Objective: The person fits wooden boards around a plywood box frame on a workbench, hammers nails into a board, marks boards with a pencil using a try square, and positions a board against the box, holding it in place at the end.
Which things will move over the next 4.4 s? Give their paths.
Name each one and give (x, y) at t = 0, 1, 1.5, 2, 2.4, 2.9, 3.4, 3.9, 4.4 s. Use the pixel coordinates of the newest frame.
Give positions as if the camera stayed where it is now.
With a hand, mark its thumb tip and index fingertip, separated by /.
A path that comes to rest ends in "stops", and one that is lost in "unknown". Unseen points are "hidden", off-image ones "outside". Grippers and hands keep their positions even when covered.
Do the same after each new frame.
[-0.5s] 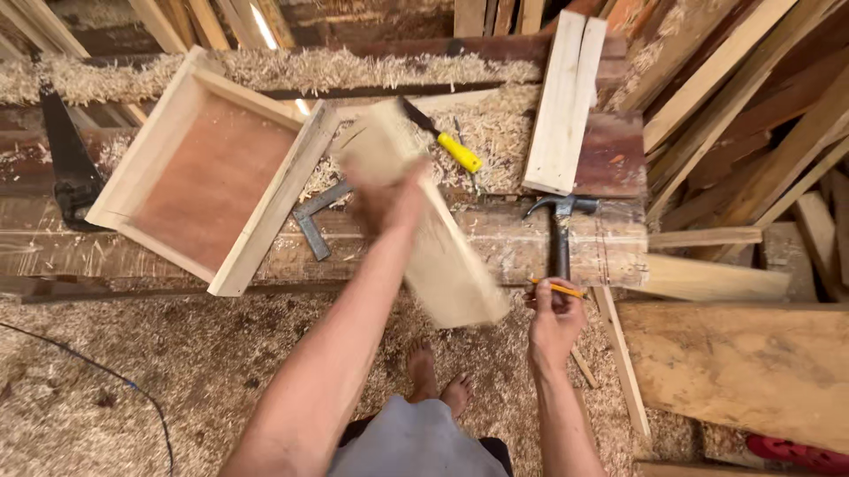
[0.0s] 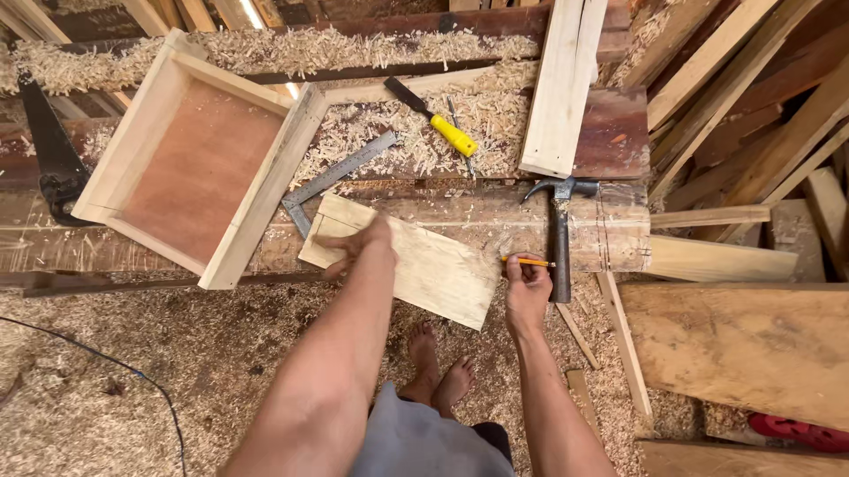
pale wooden board: (401, 261) (398, 239) (399, 238) (399, 240) (398, 238) (423, 173) (417, 180) (442, 208) (431, 208)
orange pencil: (529, 261) (523, 262) (525, 257) (521, 241) (539, 231) (480, 233) (461, 158) (472, 174) (413, 189)
left hand: (372, 197)/(317, 236) (448, 303)/(474, 214) (446, 302)/(474, 215) (449, 304)/(474, 216) (453, 298)/(478, 212) (494, 134)/(425, 69) (327, 208)/(300, 197) (290, 216)/(267, 189) (297, 231)/(284, 196)
right hand: (513, 259)/(512, 257) (505, 260)/(505, 256) (505, 253)/(505, 252) (507, 246)/(507, 247) (521, 229)/(523, 225) (455, 236)/(464, 220) (435, 182)/(454, 155) (450, 192)/(469, 168) (404, 191)/(394, 194)

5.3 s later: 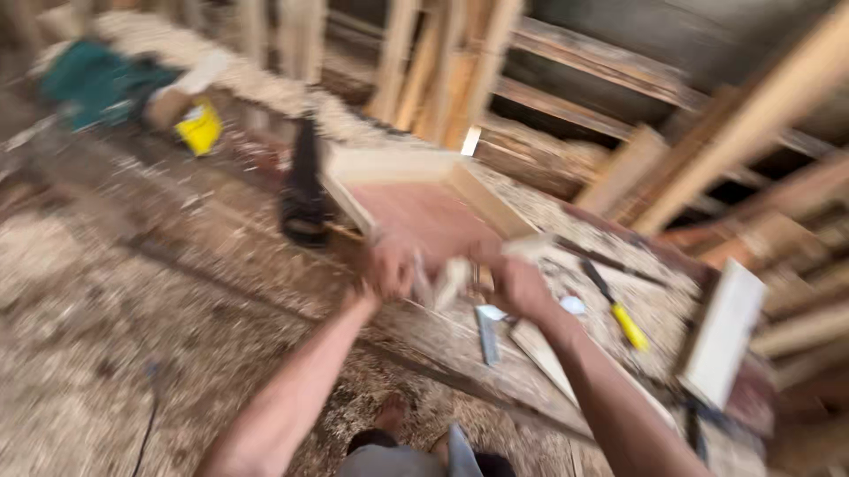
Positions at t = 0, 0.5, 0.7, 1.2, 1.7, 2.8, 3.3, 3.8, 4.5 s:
pale wooden board: (584, 378) (584, 378) (584, 378) (583, 370) (595, 375) outside outside outside (769, 368)
plywood-bottomed wooden box frame: (427, 223) (505, 299) (519, 322) (529, 360) (522, 352) (766, 416) (743, 426) (741, 440) (741, 440)
orange pencil: (631, 334) (688, 319) (670, 356) hidden hidden hidden hidden hidden outside
left hand: (421, 261)/(414, 259) (605, 251)/(572, 266) (611, 296)/(577, 306) (602, 350)/(560, 331) (608, 367)/(563, 345) outside outside/(833, 392) outside/(834, 294) (680, 398)/(813, 372)
right hand: (469, 286)/(467, 261) (678, 299)/(635, 309) (649, 359)/(633, 343) (557, 403)/(595, 356) (557, 406)/(581, 338) outside outside outside outside/(840, 419)

